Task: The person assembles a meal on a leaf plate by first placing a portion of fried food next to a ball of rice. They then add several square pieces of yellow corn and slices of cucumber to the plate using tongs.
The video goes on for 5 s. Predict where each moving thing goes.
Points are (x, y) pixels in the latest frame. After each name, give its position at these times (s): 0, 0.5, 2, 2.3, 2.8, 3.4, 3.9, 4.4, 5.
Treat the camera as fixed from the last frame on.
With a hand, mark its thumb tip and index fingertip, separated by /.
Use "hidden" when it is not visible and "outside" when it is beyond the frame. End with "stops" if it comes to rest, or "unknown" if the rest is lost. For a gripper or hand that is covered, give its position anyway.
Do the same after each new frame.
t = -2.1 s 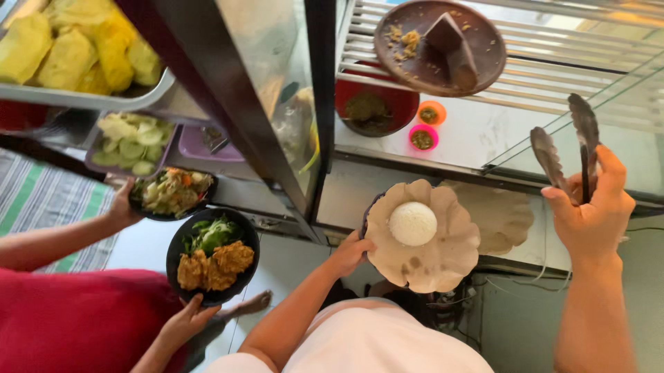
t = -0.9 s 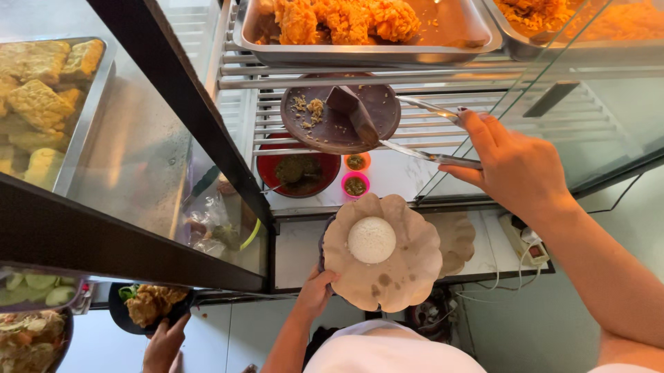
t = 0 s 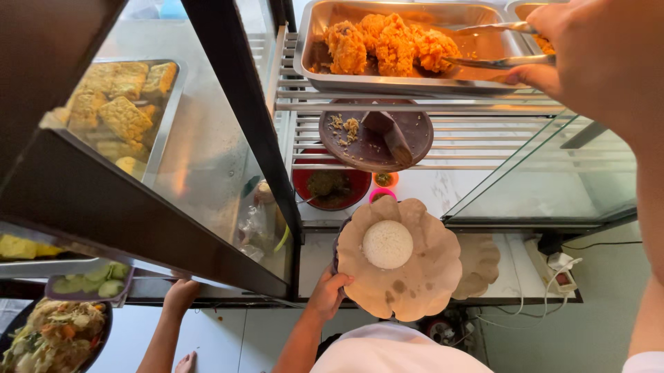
paper-lined plate with rice ball: (398, 258) (399, 259) (396, 252) (396, 252) (396, 255) (395, 256) (398, 261) (399, 267) (401, 276)
metal tongs: (500, 47) (482, 49) (458, 64) (459, 67) (459, 66) (497, 125) (536, 186) (452, 312) (461, 319)
piece of fried chicken: (436, 49) (436, 49) (413, 59) (411, 58) (416, 57) (432, 98) (448, 137) (394, 293) (404, 316)
left hand: (351, 276)/(358, 260) (349, 276)/(358, 261) (348, 275)/(355, 262) (349, 276)/(355, 261) (347, 280)/(354, 264) (348, 281)/(354, 265) (348, 287)/(353, 269) (349, 285)/(355, 272) (352, 286)/(361, 274)
right hand: (502, 80)/(541, 42) (485, 84)/(522, 41) (449, 94)/(492, 57) (445, 98)/(491, 70) (450, 88)/(493, 61) (501, 84)/(544, 82) (534, 224)/(554, 179) (457, 335)/(462, 288) (460, 346)/(453, 300)

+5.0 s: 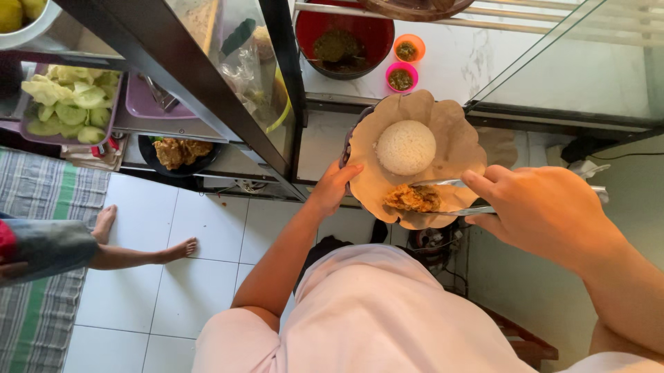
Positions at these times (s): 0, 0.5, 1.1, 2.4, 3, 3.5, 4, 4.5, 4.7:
paper-lined plate with rice ball: (415, 159) (412, 153) (409, 144) (397, 146) (391, 154) (388, 159) (395, 169) (397, 173) (400, 175)
metal tongs: (479, 197) (486, 189) (485, 178) (485, 144) (469, 110) (473, 121) (472, 139) stops
piece of fried chicken: (412, 199) (412, 192) (410, 179) (400, 178) (395, 185) (392, 190) (398, 199) (399, 205) (400, 208)
left hand: (359, 167)/(371, 156) (354, 165)/(366, 153) (351, 159)/(362, 150) (342, 168)/(351, 155) (339, 177)/(344, 160) (338, 184)/(344, 165) (342, 191)/(349, 171) (344, 194)/(351, 179) (343, 194)/(351, 178)
right hand: (473, 223)/(474, 178) (480, 214)/(481, 167) (476, 207)/(477, 155) (488, 168)/(493, 128) (475, 140)/(461, 128) (451, 145)/(464, 137) (451, 161)/(456, 150) (450, 167)/(455, 152) (445, 170)/(451, 152)

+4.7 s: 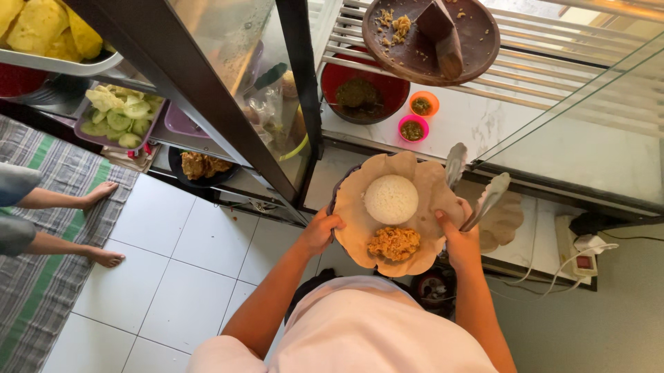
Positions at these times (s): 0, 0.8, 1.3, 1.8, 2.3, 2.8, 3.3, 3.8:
paper-lined plate with rice ball: (397, 212) (398, 210) (399, 208) (394, 206) (402, 210) (391, 209) (400, 187) (412, 191)
metal tongs: (472, 190) (480, 195) (480, 196) (470, 188) (481, 184) (497, 208) (465, 206) (454, 189)
piece of fried chicken: (394, 245) (392, 239) (392, 238) (388, 235) (399, 240) (394, 238) (412, 215) (419, 223)
left hand: (341, 222)/(351, 208) (365, 177)/(357, 160) (363, 174)/(354, 169) (357, 170)/(345, 168) (357, 206)/(363, 196) (343, 208)/(349, 202) (352, 200)/(357, 198) (360, 198)/(367, 193)
right hand: (441, 213)/(450, 197) (439, 214)/(451, 200) (441, 215)/(452, 203) (435, 210)/(446, 198) (445, 209)/(454, 195) (496, 227)/(476, 201) (460, 227)/(486, 200) (455, 202)/(477, 183)

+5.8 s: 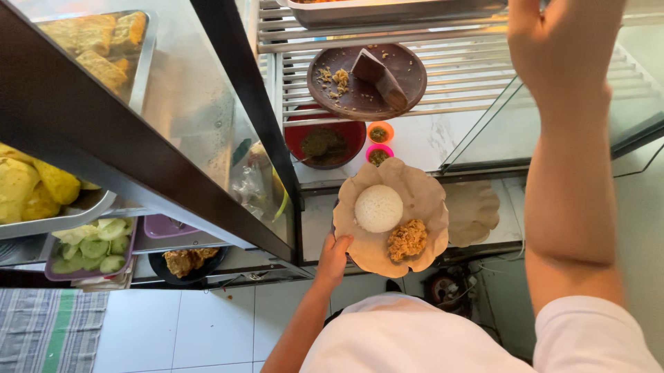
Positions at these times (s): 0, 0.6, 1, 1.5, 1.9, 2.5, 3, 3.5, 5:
paper-lined plate with rice ball: (390, 217) (400, 227) (397, 234) (389, 242) (387, 255) (376, 255) (367, 250) (362, 236) (361, 229)
piece of fried chicken: (407, 239) (415, 252) (412, 261) (402, 270) (399, 284) (388, 280) (379, 272) (374, 254) (374, 248)
left hand: (349, 237)/(354, 223) (353, 240)/(360, 233) (350, 245)/(357, 239) (340, 251)/(343, 250) (338, 262)/(342, 259) (336, 270)/(342, 266) (333, 269)/(338, 265) (329, 252)/(332, 260) (324, 232)/(317, 233)
right hand: outside/(537, 14) (457, 209)/(455, 204) (451, 224)/(441, 226) (435, 245)/(429, 232) (431, 258)/(421, 251) (414, 256)/(407, 250) (399, 246)/(398, 242) (390, 229)/(391, 230) (396, 224)/(397, 223)

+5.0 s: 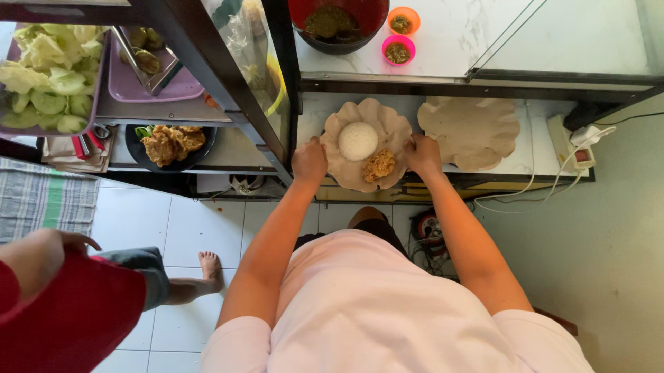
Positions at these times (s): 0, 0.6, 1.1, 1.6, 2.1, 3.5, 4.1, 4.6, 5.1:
paper-lined plate with rice ball: (366, 145) (368, 146) (366, 142) (365, 141) (364, 138) (361, 138) (361, 138) (358, 136) (351, 120)
piece of fried chicken: (379, 166) (381, 165) (380, 163) (380, 161) hidden hidden (376, 157) (372, 154) (365, 140)
left hand: (325, 146)/(318, 147) (327, 147)/(319, 152) (328, 150)/(318, 154) (330, 153)/(326, 164) (331, 159)/(327, 168) (331, 159)/(328, 169) (328, 159)/(325, 157) (323, 157)/(315, 150) (329, 163)/(320, 151)
right hand: (406, 141)/(407, 142) (405, 139)/(414, 146) (403, 143)/(403, 146) (408, 142)/(418, 127) (357, 160)/(354, 139) (367, 139)/(376, 115) (404, 144)/(408, 129) (395, 155)/(408, 137) (380, 146)/(401, 121)

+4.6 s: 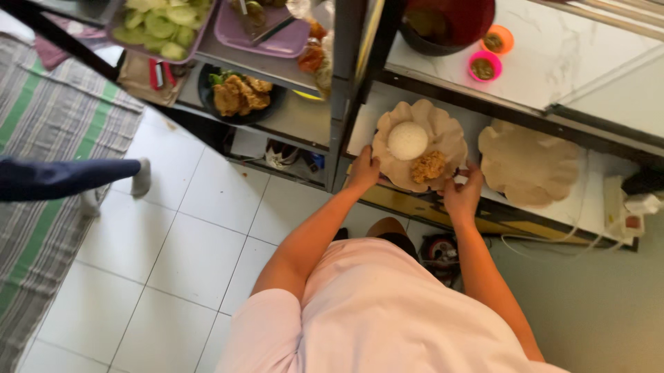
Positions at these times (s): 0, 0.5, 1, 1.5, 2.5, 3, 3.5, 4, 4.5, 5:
paper-lined plate with rice ball: (419, 145) (418, 128) (417, 121) (419, 121) (422, 126) (425, 129) (429, 129) stops
piece of fried chicken: (427, 167) (425, 151) (425, 142) (429, 140) (426, 144) (428, 147) (431, 147) stops
left hand: (378, 154)/(372, 146) (382, 162)/(376, 148) (386, 159)/(375, 143) (397, 157)/(387, 139) (399, 152)/(387, 129) (403, 153)/(391, 134) (409, 149)/(379, 126) stops
right hand: (451, 174)/(469, 161) (439, 161)/(468, 143) (435, 153)/(448, 131) (439, 141)/(451, 126) (433, 148)/(452, 141) (436, 153)/(451, 143) stops

